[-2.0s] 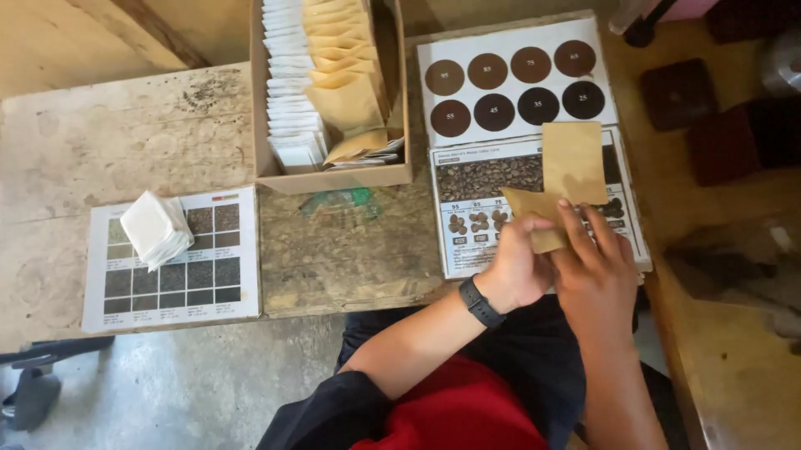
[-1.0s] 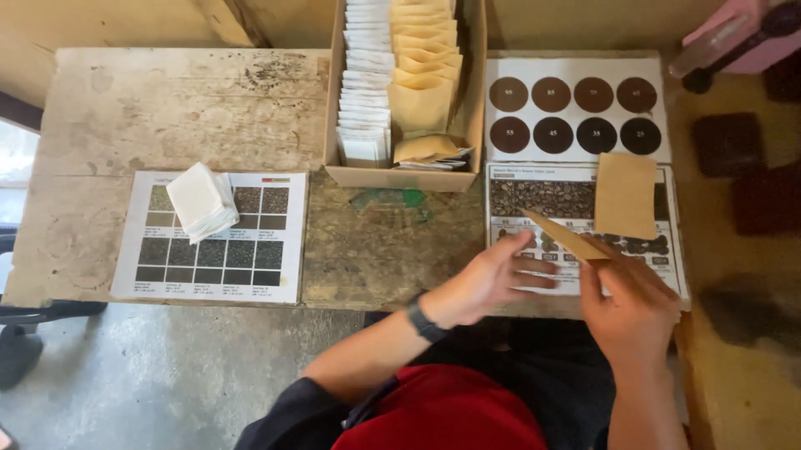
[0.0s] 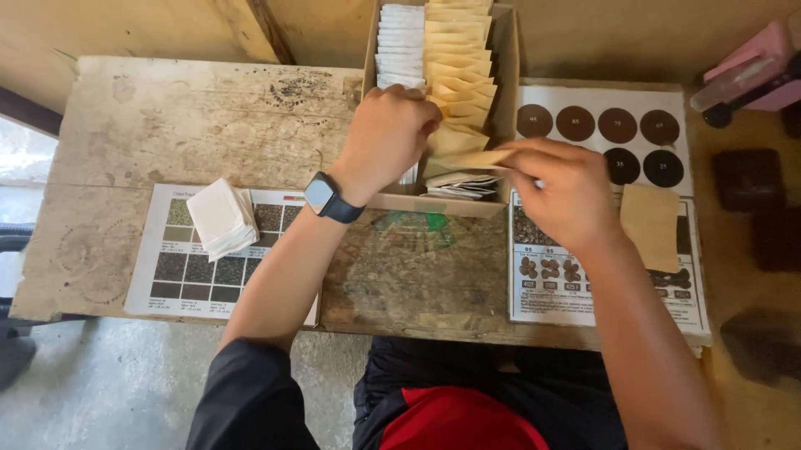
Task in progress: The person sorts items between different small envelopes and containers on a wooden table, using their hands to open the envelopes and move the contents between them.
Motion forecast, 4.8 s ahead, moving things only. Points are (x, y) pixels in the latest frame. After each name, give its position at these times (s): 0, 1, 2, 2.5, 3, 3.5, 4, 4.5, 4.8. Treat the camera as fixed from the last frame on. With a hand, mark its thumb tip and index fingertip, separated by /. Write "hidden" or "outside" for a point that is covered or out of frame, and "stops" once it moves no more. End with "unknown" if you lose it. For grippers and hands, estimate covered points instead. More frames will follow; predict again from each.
tan paper envelope: (471, 160) (459, 141) (452, 152) stops
tan paper envelope: (650, 228) (650, 228) (650, 228) (650, 228) (650, 228) (660, 224) (666, 218) (673, 234) (688, 235)
white filter sachet: hidden hidden (584, 187) (626, 285) (711, 321) (716, 335) (732, 339) stops
left hand: (427, 126)/(426, 133) (436, 149)/(441, 143) (475, 177)/(483, 186) (587, 311)/(597, 239) (641, 333)/(665, 282) (629, 270)/(637, 252) (650, 251)/(643, 247) (670, 251)/(663, 246) (668, 239)/(676, 239)
right hand: (507, 159)/(497, 164) (492, 172)/(486, 173) (608, 198)/(613, 192) (613, 300)/(620, 300) (637, 309)/(653, 305) (665, 325)/(675, 321) (672, 330)/(677, 323) (675, 332)/(677, 327) (675, 328)/(678, 319)

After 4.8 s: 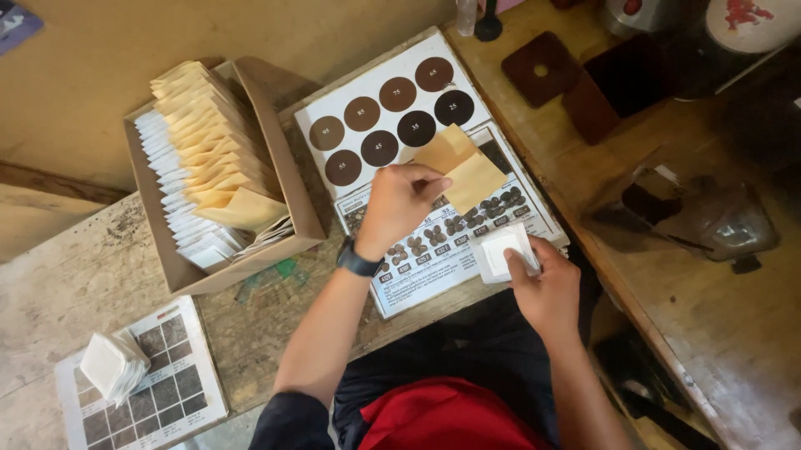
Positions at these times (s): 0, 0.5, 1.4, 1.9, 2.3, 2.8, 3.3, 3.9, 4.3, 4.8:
tan paper envelope: (458, 171) (399, 201) (416, 222) (418, 223) (428, 234) (415, 260) (427, 252) (430, 251) (438, 252) (440, 254)
white filter sachet: (506, 254) (463, 245) (436, 255) stops
left hand: (446, 183)/(451, 179) (405, 233)/(406, 236) (434, 256)/(429, 259) (442, 263)/(436, 264) (444, 274)/(441, 280) (415, 230)/(402, 212) (430, 232)/(432, 225) (433, 236)/(431, 210) (429, 230)/(438, 203) (432, 229)/(447, 203)
right hand: (509, 252)/(514, 240) (485, 238)/(505, 211) (447, 251)/(448, 247) (461, 258)/(455, 251) (456, 252)/(452, 244) (448, 268)/(431, 264) (473, 267)/(459, 292) (463, 273)/(466, 274) (470, 274)/(465, 298) (470, 281)/(468, 310)

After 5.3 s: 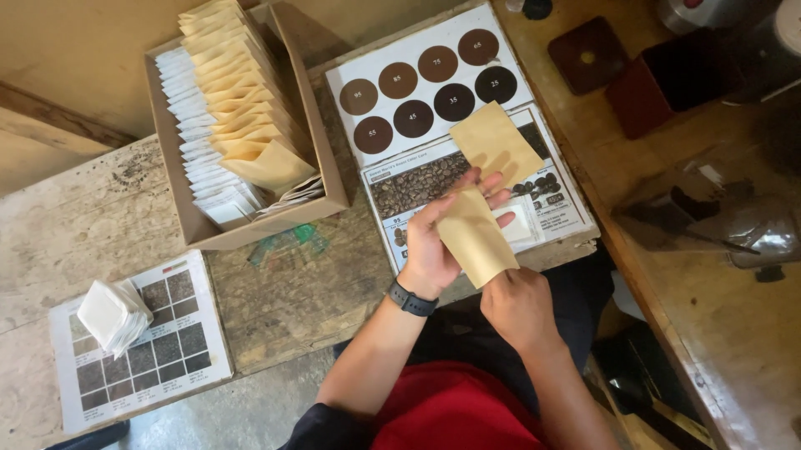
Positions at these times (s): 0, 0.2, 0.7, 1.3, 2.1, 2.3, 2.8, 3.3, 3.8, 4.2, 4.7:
tan paper envelope: (474, 236) (473, 236) (457, 229) (437, 220) (432, 216) (439, 217) (443, 220) stops
white filter sachet: (518, 224) (518, 224) (518, 224) (510, 221) (512, 224) (514, 229) (469, 249) (470, 257) (438, 257) stops
left hand: (457, 196)/(481, 169) (452, 196)/(474, 164) (455, 204)/(467, 190) (419, 190)/(434, 186) (410, 188)/(427, 189) (418, 189)/(434, 192) (422, 190)/(435, 199) (401, 181)/(431, 197) (420, 186)/(441, 201) stops
right hand: (503, 275)/(503, 300) (496, 277)/(496, 299) (481, 266)/(476, 267) (495, 225)/(541, 204) (514, 221)/(543, 211) (524, 233)/(564, 234) (479, 243)/(487, 227) (476, 241)/(477, 236) (468, 253)/(442, 251) (476, 250)/(451, 246) (479, 249)/(455, 242)

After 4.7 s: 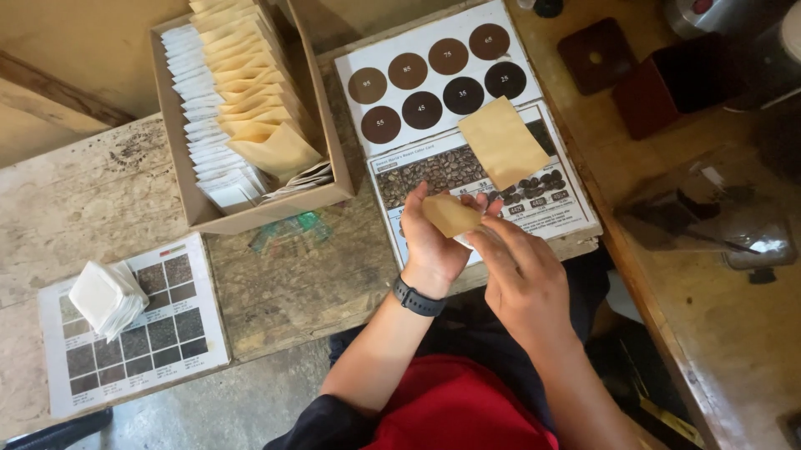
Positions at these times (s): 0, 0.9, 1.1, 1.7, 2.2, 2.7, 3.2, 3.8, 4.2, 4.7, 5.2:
tan paper envelope: (449, 215) (452, 213) (445, 212) (449, 208) (486, 187) (477, 193) (477, 197) (479, 198) (481, 197) (480, 197) (472, 189)
white filter sachet: (464, 241) hidden hidden (503, 237) (551, 219) (538, 228) (540, 232) (542, 231) (537, 237) (536, 235) (528, 231)
left hand: (424, 184)/(447, 196) (420, 184)/(443, 195) (422, 183)/(439, 197) (443, 175)/(450, 193) (477, 218)/(436, 197) (481, 232)/(453, 200) (480, 233)/(452, 204) (486, 236)/(450, 200) (481, 236)/(439, 200) (480, 239)/(434, 200) (493, 235)/(480, 233)
right hand: (489, 242)/(465, 234) (500, 239)/(479, 230) (492, 240)/(470, 230) (483, 224)/(491, 224) (533, 203)/(547, 194) (507, 233)/(530, 210) (498, 234)/(522, 217) (504, 230)/(527, 219) (493, 230)/(517, 225) (500, 227)/(522, 221) (499, 228)/(514, 224)

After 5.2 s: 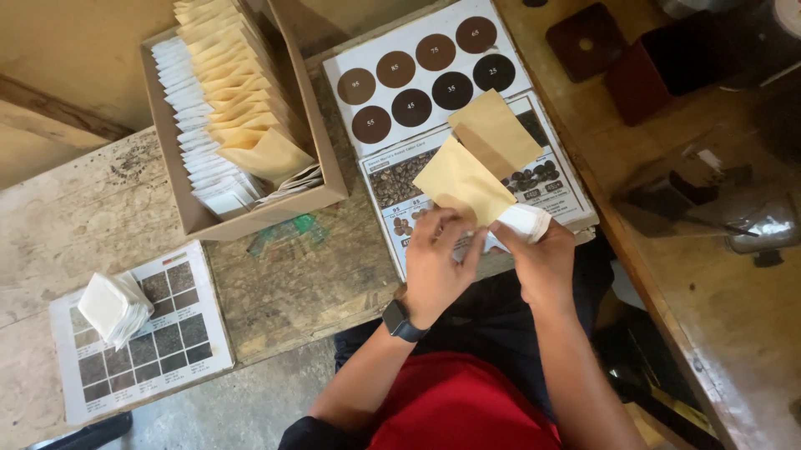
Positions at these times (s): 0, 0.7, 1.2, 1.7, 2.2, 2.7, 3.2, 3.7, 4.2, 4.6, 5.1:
tan paper envelope: (463, 184) (477, 172) (463, 181) (457, 188) (447, 201) (450, 209) (480, 196) (460, 201) (441, 207) (414, 203) (391, 215)
white filter sachet: (522, 224) (508, 233) (511, 229) (509, 230) (473, 260) (485, 259) (530, 236) (515, 231) (494, 234) (459, 242) (427, 241)
left hand: (485, 230)/(473, 227) (477, 228)/(472, 225) (480, 234)/(479, 231) (474, 225)/(477, 217) (459, 202)/(484, 189) (467, 215)/(484, 204) (490, 215)/(475, 199) (503, 237)/(485, 240) (482, 244)/(460, 235) (443, 239)/(435, 244) (419, 249)/(418, 254)
right hand: (492, 222)/(508, 217) (481, 227)/(497, 222) (495, 230)/(507, 233) (497, 221)/(499, 219) (498, 239)/(474, 242) (500, 236)/(488, 243) (513, 228)/(518, 225) (521, 235)/(507, 253) (502, 244)/(491, 254) (464, 250)/(453, 249) (429, 249)/(420, 235)

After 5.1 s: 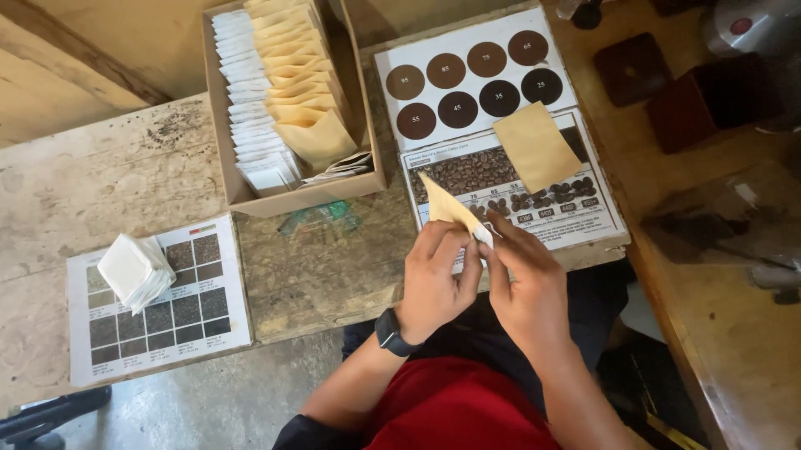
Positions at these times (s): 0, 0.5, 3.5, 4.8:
tan paper envelope: (449, 207) (437, 215) (304, 144) (313, 115)
left hand: (473, 243)/(471, 248) (459, 251)/(459, 264) (327, 176)/(335, 168) (339, 141)/(334, 150)
right hand: (485, 245)/(476, 230) (475, 246)/(459, 242) (617, 340)/(605, 379) (618, 338)/(608, 371)

